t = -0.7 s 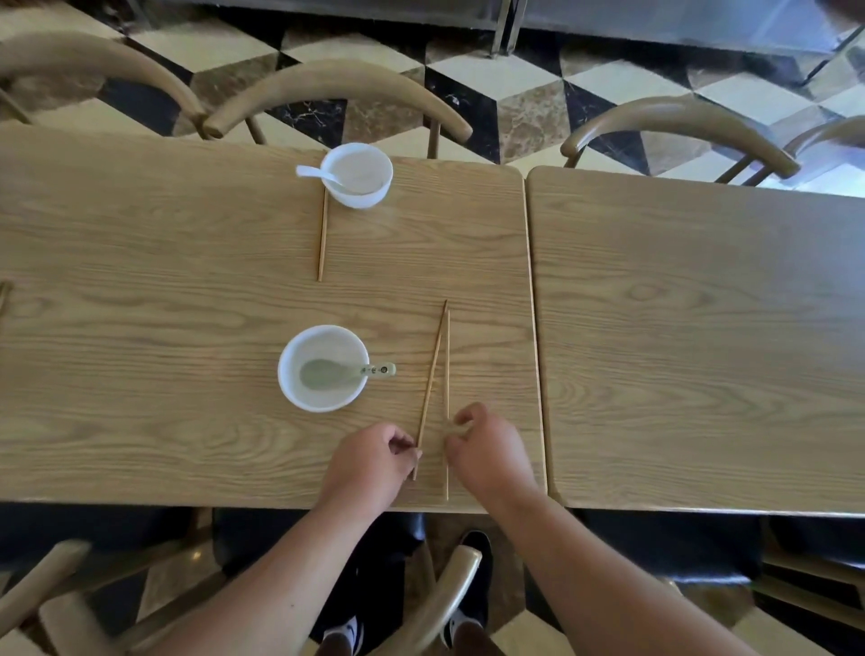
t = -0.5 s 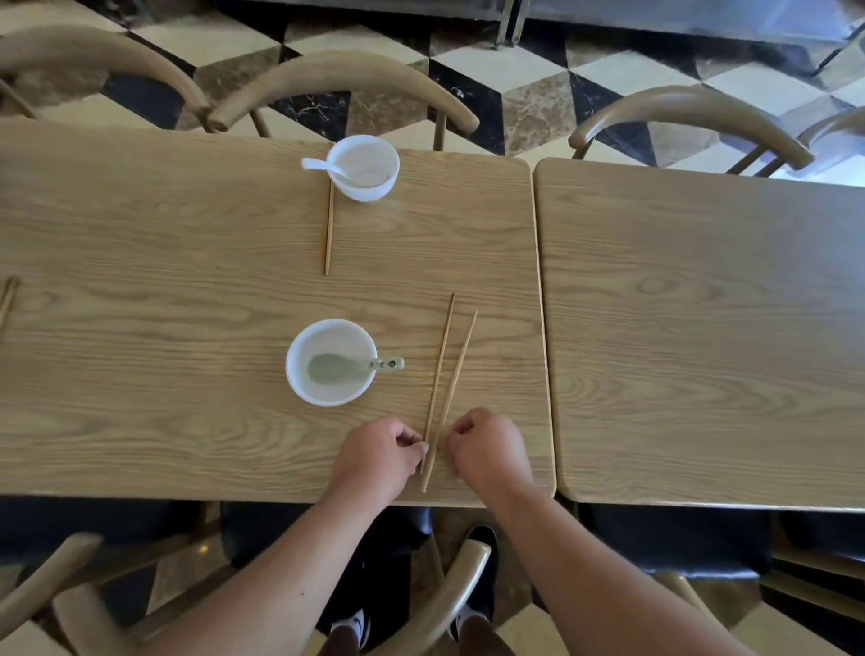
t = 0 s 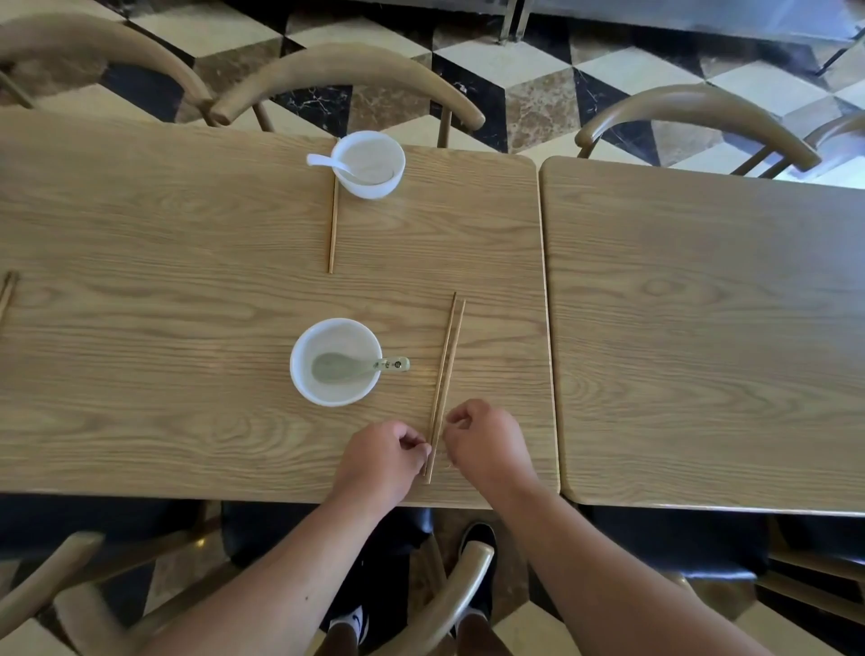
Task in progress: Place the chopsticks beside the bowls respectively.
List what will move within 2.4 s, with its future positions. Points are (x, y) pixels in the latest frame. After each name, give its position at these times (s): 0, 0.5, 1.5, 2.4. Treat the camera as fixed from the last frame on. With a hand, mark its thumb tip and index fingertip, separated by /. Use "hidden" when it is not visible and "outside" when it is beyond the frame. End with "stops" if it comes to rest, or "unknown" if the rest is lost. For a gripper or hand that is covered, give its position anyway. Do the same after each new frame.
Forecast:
wooden chopstick: (441, 380) (438, 379) (435, 381) (405, 380)
wooden chopstick: (446, 391) (441, 382) (439, 383) (409, 380)
left hand: (428, 442)/(425, 451) (424, 445)/(423, 453) (423, 444)/(422, 452) (395, 442)/(396, 451)
right hand: (454, 432)/(449, 426) (442, 446)/(438, 444) (443, 446)/(440, 449) (417, 448)/(411, 448)

